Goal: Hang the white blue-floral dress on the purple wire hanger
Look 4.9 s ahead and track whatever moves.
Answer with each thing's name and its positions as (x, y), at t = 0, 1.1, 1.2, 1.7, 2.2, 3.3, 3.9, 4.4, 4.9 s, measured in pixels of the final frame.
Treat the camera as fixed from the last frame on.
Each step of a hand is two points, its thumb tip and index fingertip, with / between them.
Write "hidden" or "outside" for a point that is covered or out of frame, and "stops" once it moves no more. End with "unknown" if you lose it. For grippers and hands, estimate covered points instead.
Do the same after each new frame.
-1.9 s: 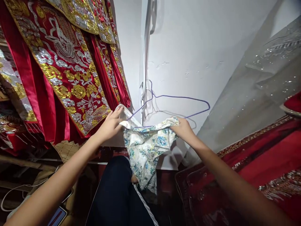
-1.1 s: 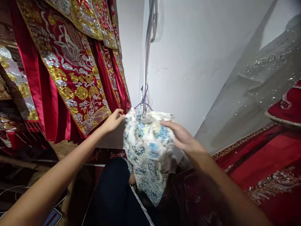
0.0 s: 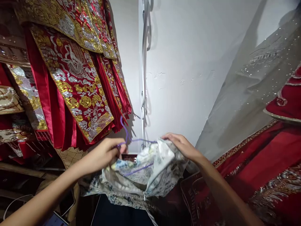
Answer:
white blue-floral dress: (146, 176) (150, 151) (146, 152) (145, 149) (142, 148) (137, 151) (143, 168) (144, 165) (141, 161)
purple wire hanger: (134, 153) (139, 118) stops
left hand: (118, 153)/(123, 156) (136, 145)/(137, 148) (137, 151)/(137, 153) (146, 170)/(146, 162) (145, 169)/(146, 175) (105, 130)/(107, 133) (136, 142)/(139, 144) (130, 167)/(128, 171) (116, 143)/(117, 143)
right hand: (168, 138)/(163, 137) (176, 144)/(181, 140) (161, 153)/(162, 154) (146, 163)/(146, 174) (149, 141)/(150, 148) (145, 147)/(145, 152) (142, 142)/(136, 151) (150, 130)/(147, 120) (158, 135)/(155, 134)

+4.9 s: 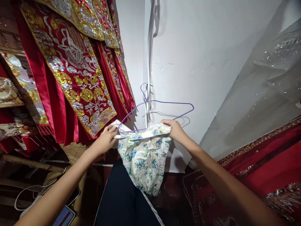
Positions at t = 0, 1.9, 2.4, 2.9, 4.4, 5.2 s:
white blue-floral dress: (145, 157) (152, 144) (138, 185) (154, 144) (149, 144) (152, 142)
purple wire hanger: (153, 113) (127, 102) (136, 145) (158, 104) (144, 111) (144, 111)
left hand: (120, 138)/(120, 139) (124, 108)/(124, 111) (151, 125)/(160, 130) (134, 145)/(137, 142) (146, 167)/(149, 168) (146, 120)/(148, 115)
right hand: (163, 130)/(160, 130) (176, 109)/(166, 110) unknown

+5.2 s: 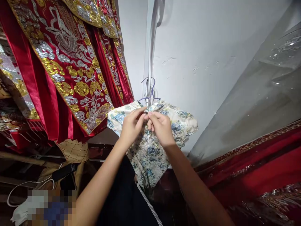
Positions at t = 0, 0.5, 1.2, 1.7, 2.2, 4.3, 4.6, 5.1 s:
white blue-floral dress: (151, 141) (140, 145) (152, 176) (148, 151) (149, 150) (170, 141) (162, 154) (114, 189)
purple wire hanger: (150, 100) (150, 100) (150, 100) (150, 100) (150, 100) (164, 85) (133, 102) (111, 140)
left hand: (145, 118)/(147, 113) (102, 123)/(115, 128) (155, 147)/(162, 143) (120, 149)/(117, 151) (119, 132)/(122, 133) (137, 101)/(137, 88) (141, 106)/(137, 93) (121, 120)/(133, 131)
right hand: (150, 112)/(146, 119) (145, 148)/(146, 157) (160, 150)/(147, 154) (162, 119)/(160, 114) (172, 123)/(170, 124) (226, 106)/(212, 104) (176, 175)/(165, 147) (141, 139)/(145, 115)

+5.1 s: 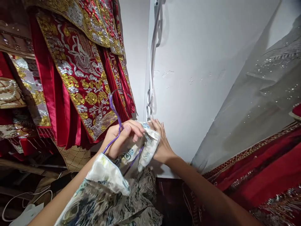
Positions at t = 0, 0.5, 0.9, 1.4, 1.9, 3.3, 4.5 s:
white blue-floral dress: (123, 191) (141, 145) (147, 153) (143, 150) (148, 149) (141, 154) (147, 164)
purple wire hanger: (123, 143) (145, 105) (146, 118) stops
right hand: (144, 144)/(148, 121) (160, 115)/(163, 100) (161, 136)/(161, 118) (144, 166)/(143, 176) (145, 170)/(146, 180) (150, 156)/(149, 163) (155, 129)/(152, 121)

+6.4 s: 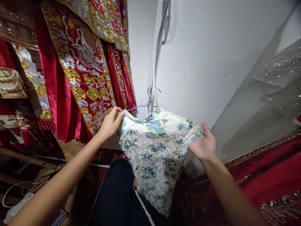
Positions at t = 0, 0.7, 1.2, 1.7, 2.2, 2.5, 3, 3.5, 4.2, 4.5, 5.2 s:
white blue-floral dress: (155, 153) (152, 156) (122, 188) (149, 145) (145, 147) (144, 149) (147, 148) (154, 147) (155, 150) (151, 152) (156, 169)
purple wire hanger: (148, 110) (128, 110) (130, 138) (153, 108) (155, 112) stops
left hand: (124, 114)/(124, 111) (133, 108)/(132, 107) (150, 126)/(152, 119) (138, 145)/(136, 139) (136, 161)/(132, 154) (133, 165)/(119, 155) (151, 177)/(151, 181) (148, 133)/(149, 121) (128, 140)/(128, 142) (127, 159)/(130, 162) (146, 169)/(147, 169)
right hand: (202, 122)/(181, 119) (173, 144)/(153, 130) (149, 149)/(154, 126) (164, 124)/(168, 109) (146, 165)/(146, 172) (152, 164)/(150, 174) (165, 130)/(162, 135) (157, 120)/(154, 128) (155, 157)/(154, 167) (155, 164)/(159, 176) (156, 145)/(154, 142)

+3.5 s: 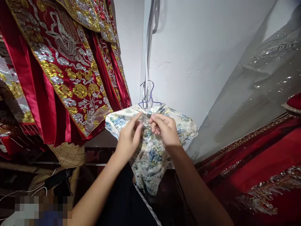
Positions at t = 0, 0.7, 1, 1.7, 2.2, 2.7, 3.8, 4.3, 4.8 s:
white blue-floral dress: (150, 143) (152, 145) (149, 148) (154, 164) (144, 156) (146, 154) (166, 160) (128, 176) (150, 146)
purple wire hanger: (150, 104) (150, 104) (150, 104) (150, 104) (150, 104) (162, 115) (145, 103) (132, 144) (144, 96)
left hand: (144, 128)/(144, 116) (124, 137)/(124, 140) (124, 157)/(127, 159) (144, 165)/(145, 165) (114, 151)/(113, 153) (126, 116)/(132, 110) (140, 108)/(141, 102) (124, 142)/(132, 133) (118, 121)/(116, 111)
right hand: (152, 115)/(150, 123) (152, 152)/(152, 162) (153, 159)/(158, 171) (153, 141)/(151, 137) (160, 127)/(159, 129) (166, 138)/(161, 131) (157, 148)/(151, 139) (159, 131)/(156, 123) (182, 99)/(179, 104)

